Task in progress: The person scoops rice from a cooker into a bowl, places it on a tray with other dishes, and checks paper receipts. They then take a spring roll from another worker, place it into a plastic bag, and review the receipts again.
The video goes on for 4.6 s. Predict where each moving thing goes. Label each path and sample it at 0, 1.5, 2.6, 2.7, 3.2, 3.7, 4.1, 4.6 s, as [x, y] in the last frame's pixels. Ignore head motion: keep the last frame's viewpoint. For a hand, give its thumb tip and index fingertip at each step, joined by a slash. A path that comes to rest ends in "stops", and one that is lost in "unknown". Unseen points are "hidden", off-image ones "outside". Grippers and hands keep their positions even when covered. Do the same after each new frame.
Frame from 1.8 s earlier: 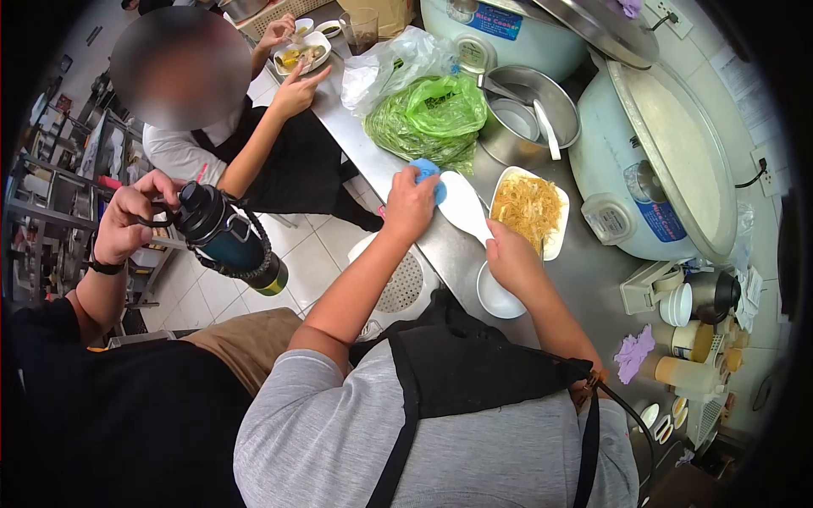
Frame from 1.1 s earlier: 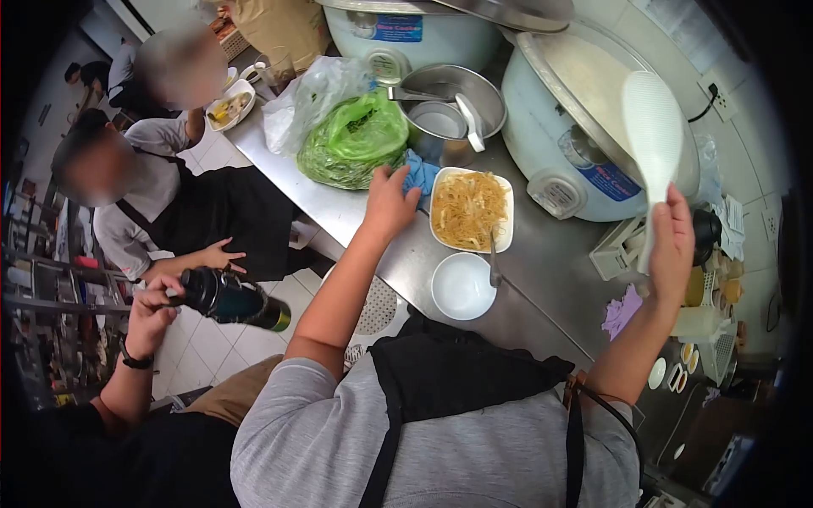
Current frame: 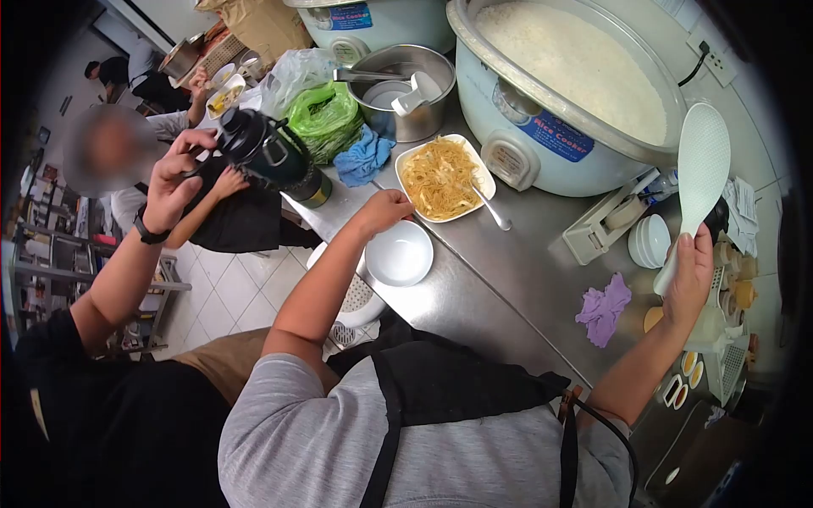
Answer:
white rice paddle: [700, 180] [597, 103] outside outside [630, 80] [593, 107] [597, 88] [588, 99]
white rice bowl: [399, 253] [430, 106] outside outside outside outside outside outside
left hand: [413, 206]/[410, 209] [356, 93]/[420, 83] outside outside outside outside outside outside
right hand: [687, 232]/[686, 214] [602, 104]/[596, 86] [652, 39]/outside [674, 37]/outside [673, 92]/[656, 79] [621, 111]/[612, 104] [622, 90]/[617, 83] [604, 103]/[600, 102]

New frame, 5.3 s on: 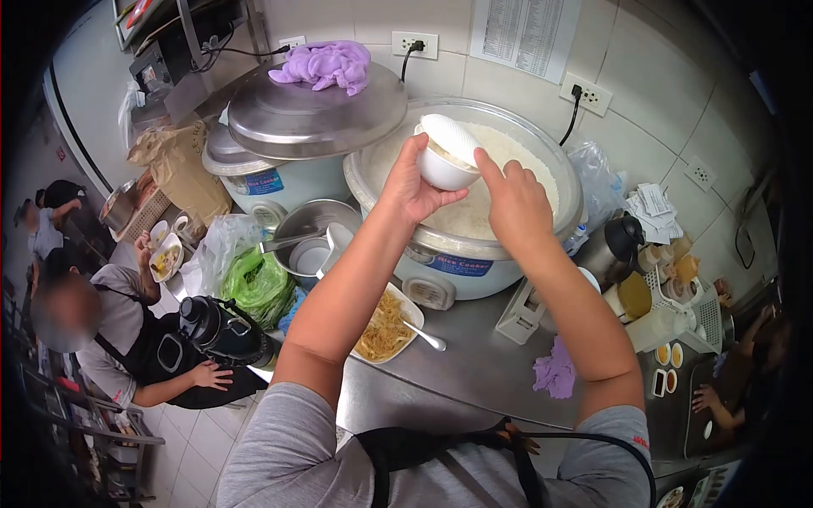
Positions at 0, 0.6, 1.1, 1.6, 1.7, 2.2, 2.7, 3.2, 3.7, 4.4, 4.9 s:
white rice paddle: [455, 140] [479, 128] [515, 172] [487, 117] [480, 118] [461, 111] [485, 148] [350, 251] [372, 262] [326, 273] [351, 274]
white rice bowl: [448, 160] [446, 162] [446, 139] [422, 155] [427, 157] [433, 161] [415, 172] [330, 275] [288, 344] [294, 359] [434, 419]
left hand: [424, 133]/[445, 138] [403, 136]/[444, 143] [430, 148]/[417, 122] [404, 165]/[394, 135] [397, 168]/[404, 137] [396, 154]/[427, 139] [378, 181]/[398, 152] [302, 298]/[337, 251] [258, 367]/[277, 327] [264, 381]/[285, 344] [399, 431]/[430, 395]
right hand: [500, 190]/[484, 157] [544, 163]/[514, 134] [522, 209]/[525, 172] [517, 168]/[511, 128] [516, 155]/[499, 124] [536, 149]/[497, 119] [533, 206]/[508, 163] [403, 306]/[393, 278] [341, 267]/[343, 254] [331, 261]/[330, 252] [475, 427]/[461, 408]

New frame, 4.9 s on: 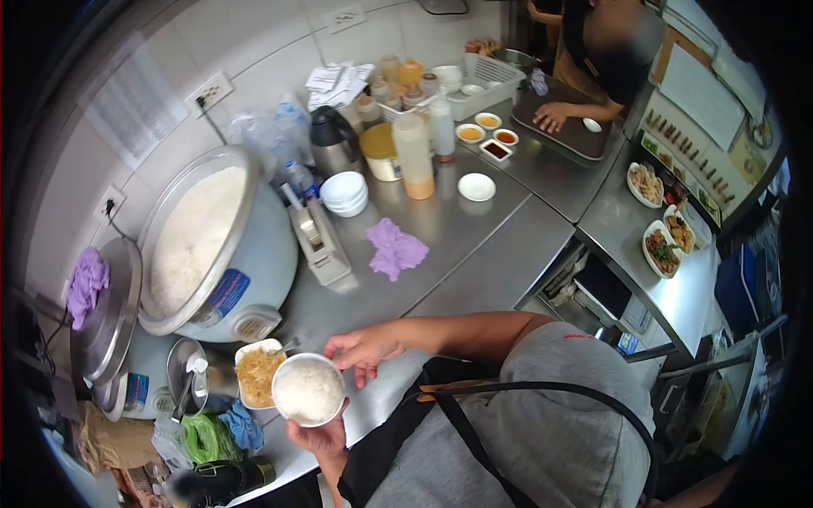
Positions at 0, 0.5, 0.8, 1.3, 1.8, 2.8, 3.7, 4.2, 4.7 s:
white rice bowl: [309, 390] [528, 239] [596, 192] [624, 190] hidden hidden hidden hidden hidden
paper receipt: hidden hidden hidden hidden hidden hidden outside [463, 47] [480, 187]
left hand: [290, 422]/[294, 380] [517, 231]/[527, 226] [536, 218]/[541, 223] [479, 254]/[486, 251] [471, 253]/[484, 244] [454, 243]/[471, 238] [457, 243]/[474, 235] [504, 120]/[490, 116] [465, 191]/[455, 179]
right hand: [334, 365]/[325, 363] [544, 237]/[530, 232] [609, 200]/[607, 200] [630, 202]/[633, 203] [593, 77]/[589, 85] outside outside [485, 36]/[476, 26] [513, 190]/[493, 183]

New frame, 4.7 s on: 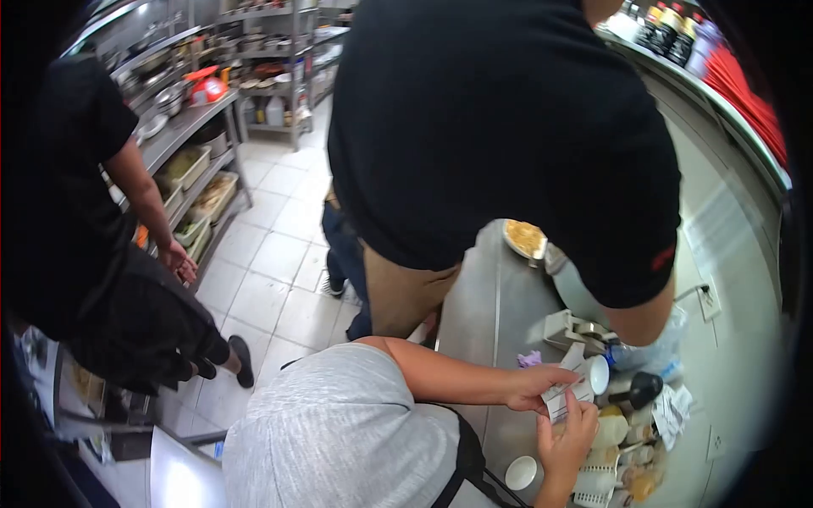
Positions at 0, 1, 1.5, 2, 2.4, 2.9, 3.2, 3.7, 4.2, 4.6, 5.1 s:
paper receipt: [567, 400] [376, 302] [261, 189] [353, 223] [726, 345] hidden hidden hidden hidden hidden hidden
paper receipt: [570, 362] [359, 241] [249, 173] [310, 187] [326, 186] hidden hidden hidden [492, 188] [586, 274] [644, 419]
left hand: [578, 372]/[585, 381] [352, 252]/[370, 250] [244, 180]/[260, 183] [316, 204]/[321, 200] [340, 187]/[342, 174] [494, 158]/[503, 145] [572, 214]/[578, 210] [577, 245]/[576, 245] [621, 229]/[624, 229] [591, 294]/[602, 254] [645, 417]/[644, 436]
right hand: [548, 422]/[570, 397] [378, 304]/[384, 301] [256, 190]/[262, 183] [364, 237]/[370, 214] [717, 386]/[743, 372] unknown

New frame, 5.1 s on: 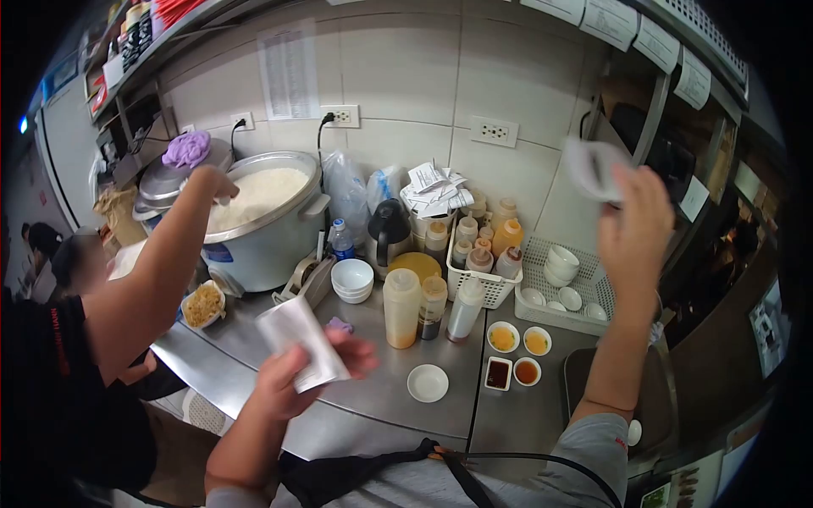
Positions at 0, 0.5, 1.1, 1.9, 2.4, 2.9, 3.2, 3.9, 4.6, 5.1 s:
paper receipt: [302, 343] [287, 275] [222, 272] [103, 435] hidden hidden hidden hidden hidden hidden
paper receipt: [597, 169] [341, 271] [269, 296] outside hidden hidden hidden hidden hidden hidden
left hand: [292, 350]/[342, 332] [287, 273]/[310, 247] [230, 281]/[251, 259] [110, 429]/[103, 394] [100, 487]/[90, 464] unknown
right hand: [616, 207]/[622, 171] [380, 326]/[364, 298] [295, 317]/[288, 294] outside [234, 101]/[240, 77] unknown

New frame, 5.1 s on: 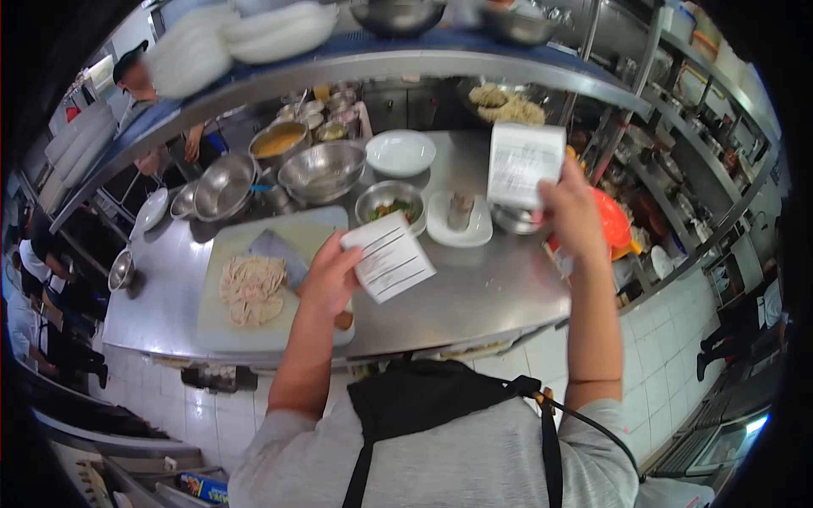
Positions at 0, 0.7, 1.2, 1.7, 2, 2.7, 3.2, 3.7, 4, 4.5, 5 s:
paper receipt: [387, 257] [289, 315] [289, 305] [328, 223] [346, 8] outside hidden hidden hidden hidden hidden
paper receipt: [526, 165] outside outside outside outside hidden hidden hidden hidden hidden hidden
left hand: [356, 246]/[362, 236] [266, 323]/[261, 303] [268, 309]/[264, 294] [297, 234]/[292, 225] [297, 227]/[287, 209] [296, 322]/[295, 311] [420, 405]/[430, 396] outside outside outside outside
right hand: [544, 179]/[539, 158] outside outside [380, 178]/[366, 146] outside outside [438, 347]/[422, 346] outside outside outside outside

